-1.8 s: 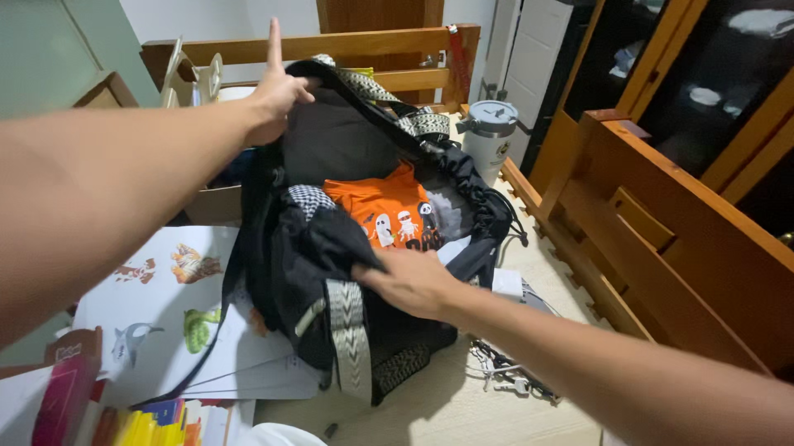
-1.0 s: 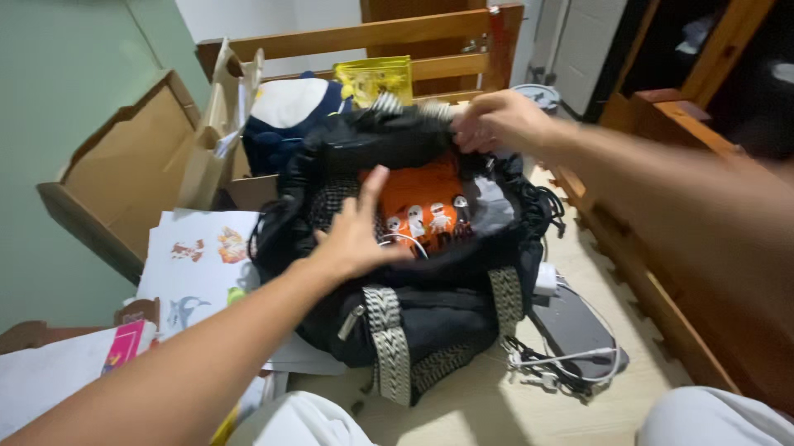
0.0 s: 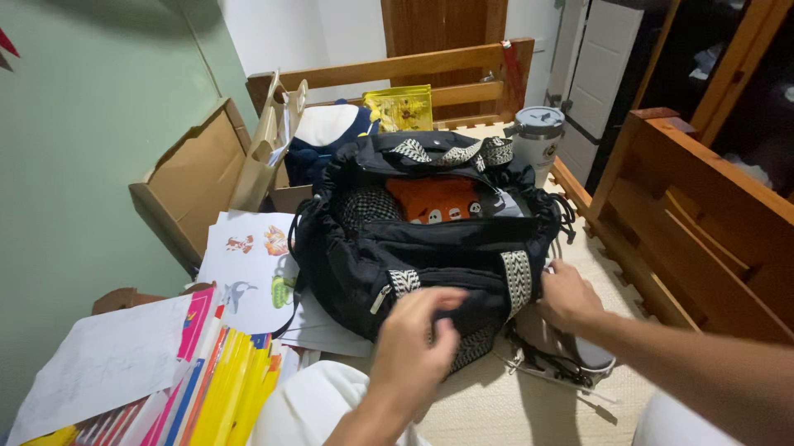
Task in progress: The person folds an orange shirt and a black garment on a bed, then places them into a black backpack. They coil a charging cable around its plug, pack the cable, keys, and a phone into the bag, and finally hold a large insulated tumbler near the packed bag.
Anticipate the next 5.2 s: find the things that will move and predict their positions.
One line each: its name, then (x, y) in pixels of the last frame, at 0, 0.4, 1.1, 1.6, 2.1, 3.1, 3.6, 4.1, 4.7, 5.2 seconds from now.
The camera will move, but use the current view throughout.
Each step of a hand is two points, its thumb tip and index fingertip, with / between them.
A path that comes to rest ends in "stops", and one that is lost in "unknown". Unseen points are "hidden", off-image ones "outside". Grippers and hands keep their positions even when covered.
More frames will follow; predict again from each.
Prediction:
white charger with cable: (548, 269) (546, 273) (700, 217) (662, 191) (615, 214) outside (499, 30) (508, 27) (510, 42) (430, 58)
left hand: (445, 323)/(457, 297) (505, 278)/(519, 268) (648, 245)/(638, 212) (601, 263)/(599, 282) (588, 109)/(595, 141) outside outside (334, 76)/(334, 90) (255, 160)/(268, 169) (330, 44)/(368, 46)
right hand: (547, 307)/(543, 286) (536, 303)/(552, 261) (699, 216)/(706, 197) (652, 132)/(652, 132) (587, 215)/(589, 204) outside outside outside outside/(487, 41) (432, 21)/(429, 57)

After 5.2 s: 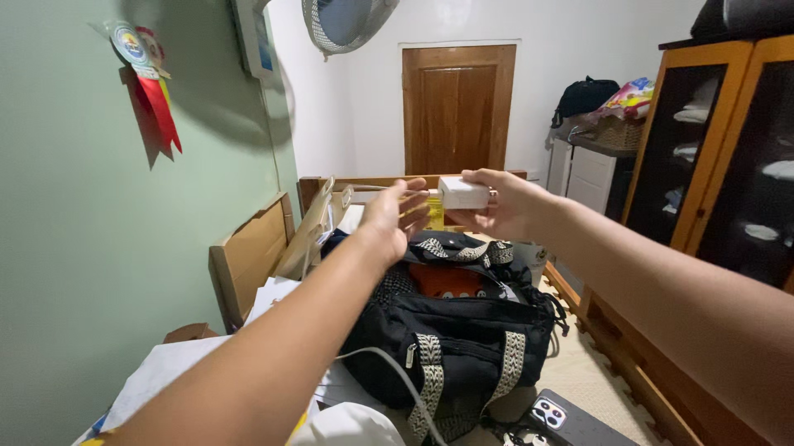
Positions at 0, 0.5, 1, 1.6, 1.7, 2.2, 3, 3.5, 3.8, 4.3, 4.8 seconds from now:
white charger with cable: (463, 193) (439, 140) (454, 194) (446, 330) (445, 326) (444, 326) (449, 331) (449, 331) (449, 328) (396, 210) (449, 328)
left hand: (401, 179)/(423, 182) (419, 273)/(421, 284) outside/(374, 437) (394, 147)/(403, 169) (374, 138)/(384, 160) (397, 175)/(409, 175) (387, 159)/(387, 173) (433, 173)/(434, 188) (425, 177)/(442, 185) (372, 102)/(380, 110) (400, 159)/(410, 175)
right hand: (465, 175)/(460, 192) (456, 148)/(431, 154) (458, 183)/(442, 203) (493, 186)/(443, 218) (458, 168)/(429, 212) (455, 183)/(435, 179) (426, 204)/(416, 200) (452, 173)/(445, 197) (471, 168)/(455, 197) (431, 270)/(378, 280) (441, 154)/(417, 158)

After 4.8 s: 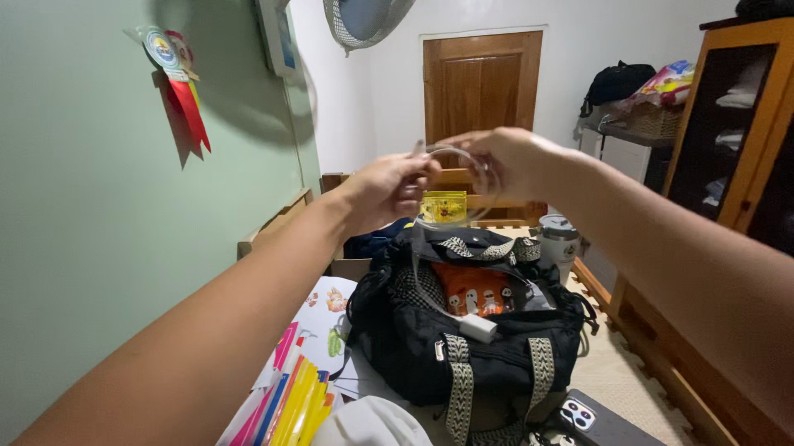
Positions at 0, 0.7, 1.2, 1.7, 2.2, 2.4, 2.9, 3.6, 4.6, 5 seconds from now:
white charger with cable: (476, 327) (477, 330) (474, 331) (477, 330) (424, 286) (390, 306) (458, 280) (482, 229) (478, 191) (511, 188)
left hand: (424, 155)/(435, 172) (444, 139)/(446, 147) (427, 138)/(442, 145) (352, 134)/(370, 151) (431, 163)/(441, 180) (429, 159)/(409, 171) (411, 126)/(438, 134) (406, 100)/(419, 120) (453, 146)/(463, 162) (468, 156)/(489, 160)
right hand: (466, 150)/(441, 154) (443, 127)/(465, 154) (508, 133)/(480, 162) (466, 207)/(444, 208) (446, 118)/(455, 147) (442, 117)/(441, 142) (456, 81)/(451, 116) (515, 191)/(492, 204) (474, 165)/(465, 164) (518, 161)/(495, 166)

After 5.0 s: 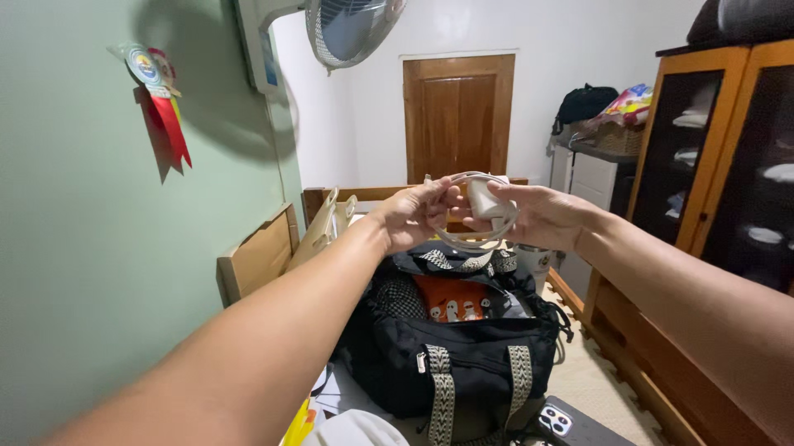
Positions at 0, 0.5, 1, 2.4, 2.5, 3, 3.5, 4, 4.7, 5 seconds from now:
black bag with patterned straps: (449, 339) (449, 339) (449, 339) (440, 323) (440, 322) (430, 322) (449, 347) (444, 336) (448, 343) (448, 343)
white charger with cable: (484, 203) (478, 210) (486, 230) (450, 323) (432, 336) (407, 361) (419, 346) hidden hidden hidden
keys on a black cord: (527, 440) (527, 440) (527, 440) (527, 440) (527, 440) (527, 440) (527, 440) (527, 440) (524, 434) (514, 430)
left hand: (446, 174)/(466, 178) (442, 189)/(448, 194) (451, 207)/(459, 217) (443, 419)/(477, 382) (438, 429)/(473, 385) (419, 402)/(449, 369) (428, 386)/(429, 348) (383, 328)/(392, 309) (413, 347)/(417, 308) (405, 362)/(404, 320)
right hand: (492, 179)/(472, 183) (492, 170)/(474, 190) (492, 195)/(467, 215) (443, 316)/(436, 321) (421, 330)/(415, 336) (423, 380)/(419, 353) (444, 331)/(440, 349) (520, 352)/(520, 344) outside outside

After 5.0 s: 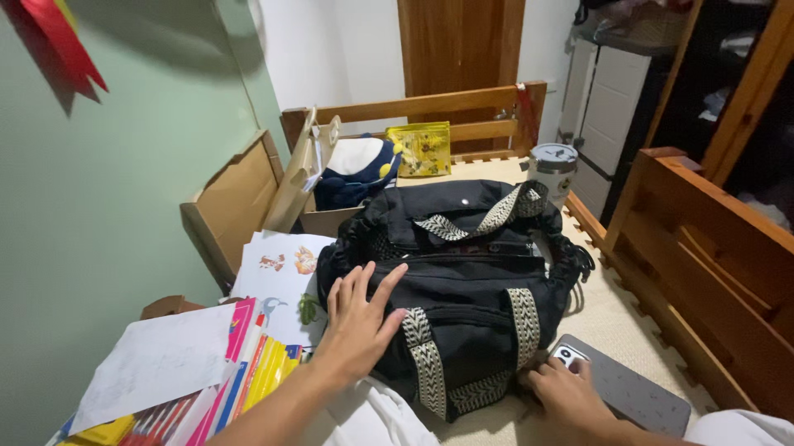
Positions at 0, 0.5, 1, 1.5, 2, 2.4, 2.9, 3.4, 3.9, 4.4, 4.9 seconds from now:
keys on a black cord: (531, 382) (547, 367) (536, 202) (533, 114) (531, 98) (529, 101) (458, 52) (519, 27) (513, 206) (499, 216) (526, 246)
left hand: (404, 313)/(399, 265) (412, 337)/(397, 279) (543, 188)/(533, 172) (520, 120)/(532, 110) (507, 140)/(516, 129) (510, 71)/(507, 82) outside outside (475, 87)/(483, 96) (445, 115)/(461, 126) (476, 168)/(486, 171)
right hand: (541, 411)/(525, 384) (542, 352)/(539, 347) (549, 150)/(529, 157) (550, 44)/(527, 54) outside outside/(570, 8) outside outside/(483, 2) (545, 142)/(484, 145) (543, 166)/(479, 170) (530, 221)/(487, 226)

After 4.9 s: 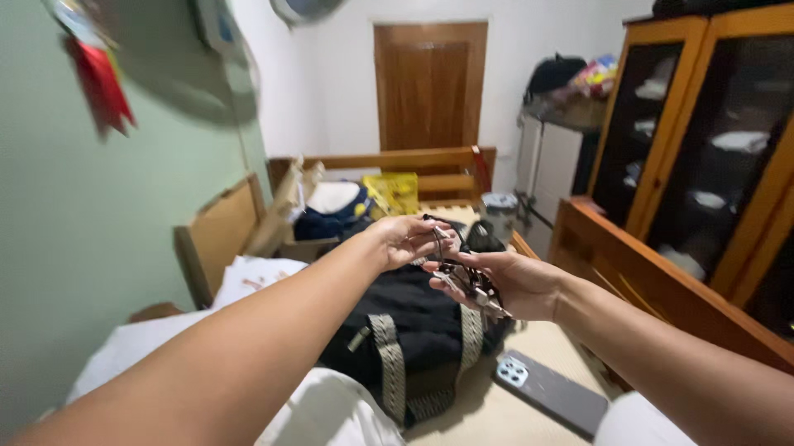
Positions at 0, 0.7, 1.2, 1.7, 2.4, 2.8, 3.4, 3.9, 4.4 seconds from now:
black bag with patterned straps: (409, 316) (409, 316) (409, 316) (400, 327) (398, 322) (402, 325) (397, 328) (391, 331) (402, 332)
keys on a black cord: (465, 275) (491, 353) (470, 330) (412, 283) (363, 333) hidden hidden hidden hidden
phone in a gray case: (553, 393) (553, 393) (553, 393) (553, 393) (553, 393) (553, 393) (553, 393) (553, 393) (550, 422)
left hand: (431, 220)/(439, 222) (480, 322)/(470, 320) (463, 327)/(466, 333) (389, 351)/(376, 334) (377, 366)/(359, 371) (369, 322)/(361, 319) (368, 328)/(353, 329) (351, 351)/(330, 346) (367, 333)/(362, 303)
right hand: (464, 252)/(434, 258) (501, 306)/(478, 314) (455, 314)/(444, 315) (406, 265)/(393, 269) (345, 322)/(340, 322) (358, 316)/(346, 321) (394, 314)/(380, 299) (471, 344)/(460, 321) (545, 437)/(557, 420)

